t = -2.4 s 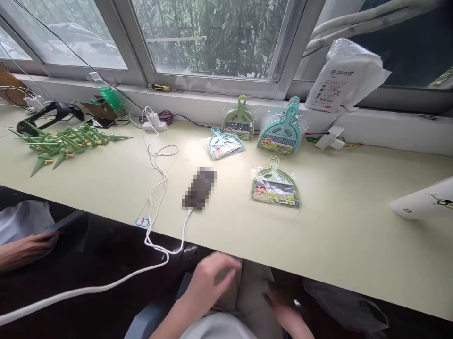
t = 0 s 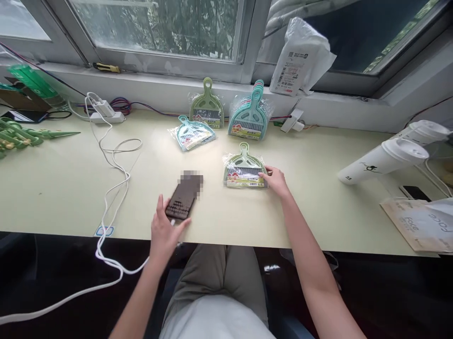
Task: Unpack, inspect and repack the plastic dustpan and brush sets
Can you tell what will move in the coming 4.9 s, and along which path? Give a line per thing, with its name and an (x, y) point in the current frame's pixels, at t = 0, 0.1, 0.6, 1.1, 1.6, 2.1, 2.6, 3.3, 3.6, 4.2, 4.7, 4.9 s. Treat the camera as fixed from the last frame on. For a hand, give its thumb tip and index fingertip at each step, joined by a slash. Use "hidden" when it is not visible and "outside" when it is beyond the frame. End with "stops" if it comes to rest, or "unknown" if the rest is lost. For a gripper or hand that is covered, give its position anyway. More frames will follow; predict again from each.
black smartphone: (184, 196) (177, 182) (161, 166) stops
green plastic dustpan: (245, 169) (244, 168) (241, 163) (237, 153) (256, 162) (252, 155) (245, 172) (240, 173) (233, 176) (231, 169) (244, 184) (246, 190)
green hand brush with grey bristles: (245, 168) (244, 166) (241, 161) (237, 152) (256, 162) (251, 155) (246, 172) (281, 173) (275, 181) (269, 170) (244, 183) (245, 188)
colourful paper label: (245, 178) (245, 177) (243, 176) (242, 163) (262, 168) (258, 162) (285, 174) hidden hidden hidden (296, 174) (296, 174)
clear plastic bag: (245, 169) (244, 167) (243, 164) (236, 150) (227, 148) (224, 150) (229, 157) stops
left hand: (189, 216)/(162, 193) (181, 203)/(154, 180) (232, 158)/(231, 152) (224, 149)/(223, 141) (204, 145)/(208, 144) (229, 153)/(230, 147) (236, 157)/(236, 164) (233, 156)/(234, 162) (223, 159)/(223, 163) (222, 155)/(224, 159) (246, 169)/(247, 167) (246, 172)/(245, 174)
right hand: (261, 172)/(261, 168) (260, 171)/(259, 168) (260, 159)/(260, 155) (253, 161)/(250, 163) (269, 163)/(271, 158) (267, 161)/(267, 156) (301, 162)/(306, 159) (289, 158)/(276, 164) (286, 165)/(281, 171) (279, 161)/(282, 162) (254, 168)/(256, 163) (252, 173)/(248, 175)

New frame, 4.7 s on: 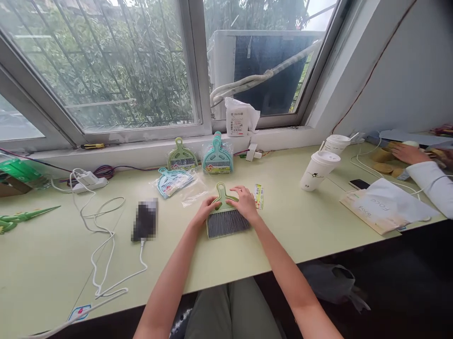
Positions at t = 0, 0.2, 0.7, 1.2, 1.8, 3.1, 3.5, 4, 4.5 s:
green plastic dustpan: (226, 216) (228, 221) (224, 212) (211, 193) (218, 191) (221, 200) (223, 200) (219, 195) (219, 189)
green hand brush with grey bristles: (226, 215) (227, 220) (224, 211) (211, 193) (218, 191) (221, 200) (223, 200) (219, 194) (219, 188)
colourful paper label: (259, 196) (259, 196) (259, 196) (249, 189) (224, 196) (227, 205) (229, 203) (222, 200) (224, 195)
clear plastic bag: (195, 198) (195, 198) (195, 198) (195, 198) (195, 198) (181, 210) (175, 212) (191, 194) (190, 181)
left hand: (221, 202)/(223, 200) (222, 205)/(223, 207) (217, 205)/(219, 204) (206, 195)/(202, 191) (217, 199)/(209, 192) (195, 200)/(195, 199) (187, 202)/(188, 197) (208, 198)/(209, 191) (203, 191)/(203, 184)
right hand: (228, 199)/(229, 195) (227, 205)/(226, 207) (240, 191)/(237, 191) (252, 187)/(252, 184) (227, 194)/(237, 184) (230, 205)/(231, 200) (231, 203)/(231, 199) (223, 202)/(226, 198) (226, 198)/(228, 194)

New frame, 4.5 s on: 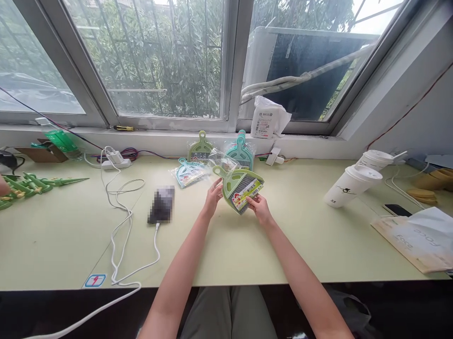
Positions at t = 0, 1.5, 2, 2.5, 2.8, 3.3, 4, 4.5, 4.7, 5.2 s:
green plastic dustpan: (239, 186) (239, 187) (244, 183) (247, 182) (234, 185) (232, 189) (247, 180) (247, 181) (250, 182) (252, 180)
green hand brush with grey bristles: (239, 186) (240, 187) (244, 183) (247, 182) (235, 184) (233, 187) (247, 179) (247, 180) (250, 181) (252, 179)
colourful paper label: (247, 192) (249, 193) (251, 190) (260, 188) (249, 189) (246, 190) (256, 189) (254, 192) (257, 193) (258, 191)
clear plastic bag: (224, 169) (235, 174) (240, 172) (247, 171) (234, 180) (235, 185) (248, 178) (250, 178) (253, 179) (255, 178)
left hand: (223, 185)/(223, 178) (234, 196)/(239, 191) (235, 191)/(238, 186) (237, 192)/(221, 182) (242, 197)/(236, 187) (244, 203)/(249, 202) (245, 200)/(239, 187) (243, 195)/(236, 188) (244, 195)/(237, 188) (245, 195)/(243, 190)
right hand: (246, 197)/(247, 193) (249, 198)/(249, 192) (250, 196)/(252, 190) (250, 198)/(254, 188) (242, 201)/(244, 192) (240, 201)/(242, 192) (251, 195)/(252, 191) (251, 195)/(254, 191) (254, 194)/(255, 189) (257, 192)/(256, 189)

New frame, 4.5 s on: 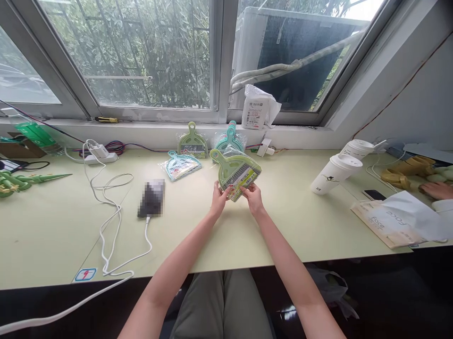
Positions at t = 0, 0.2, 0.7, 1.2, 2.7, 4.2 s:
green plastic dustpan: (236, 172) (239, 173) (241, 171) (239, 168) (234, 171) (222, 179)
green hand brush with grey bristles: (236, 171) (239, 172) (241, 170) (239, 167) (234, 171) (223, 177)
colourful paper label: (243, 184) (246, 184) (246, 182) (243, 179) (239, 182) (224, 188)
clear plastic bag: (236, 169) (239, 171) (241, 170) (239, 167) (234, 171) (222, 179)
left hand: (232, 187)/(226, 180) (233, 187)/(226, 180) (234, 186)/(233, 181) (228, 185)/(226, 178) (231, 186)/(226, 178) (214, 187)/(214, 184)

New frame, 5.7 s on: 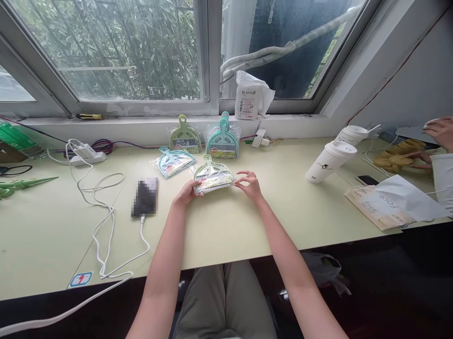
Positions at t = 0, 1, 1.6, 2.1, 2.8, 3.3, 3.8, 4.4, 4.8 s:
black smartphone: (145, 198) (145, 198) (145, 198) (145, 198) (145, 198) (145, 198) (144, 200) (172, 255) (173, 256)
green plastic dustpan: (212, 176) (228, 170) (224, 162) (220, 143) stops
green hand brush with grey bristles: (212, 174) (228, 168) (224, 160) (220, 142) stops
colourful paper label: (214, 185) (227, 179) (224, 171) (220, 153) stops
clear plastic bag: (212, 176) (228, 170) (224, 162) (220, 143) stops
left hand: (202, 183)/(203, 180) (218, 186)/(218, 178) (210, 172)/(209, 171) unknown
right hand: (234, 184)/(234, 182) (243, 180)/(244, 175) (240, 171)/(240, 168) (233, 153)/(239, 142) (236, 149)/(243, 142) (239, 159)/(246, 149) (231, 191)/(237, 178) (208, 241)/(205, 228) (186, 243)/(179, 239)

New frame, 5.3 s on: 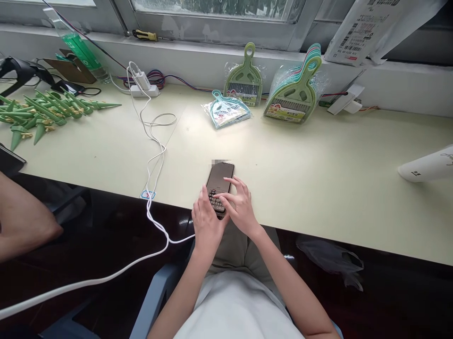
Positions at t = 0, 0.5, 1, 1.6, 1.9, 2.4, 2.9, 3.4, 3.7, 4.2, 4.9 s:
right hand: (222, 197)/(214, 197) (225, 195)/(217, 197) (224, 197)/(216, 201) (236, 193)/(227, 188) (243, 192)/(236, 182) (240, 193)/(235, 183) (239, 192)/(235, 184) (238, 194)/(233, 185) (236, 193)/(228, 189) (227, 196)/(219, 199) (225, 198)/(217, 205)

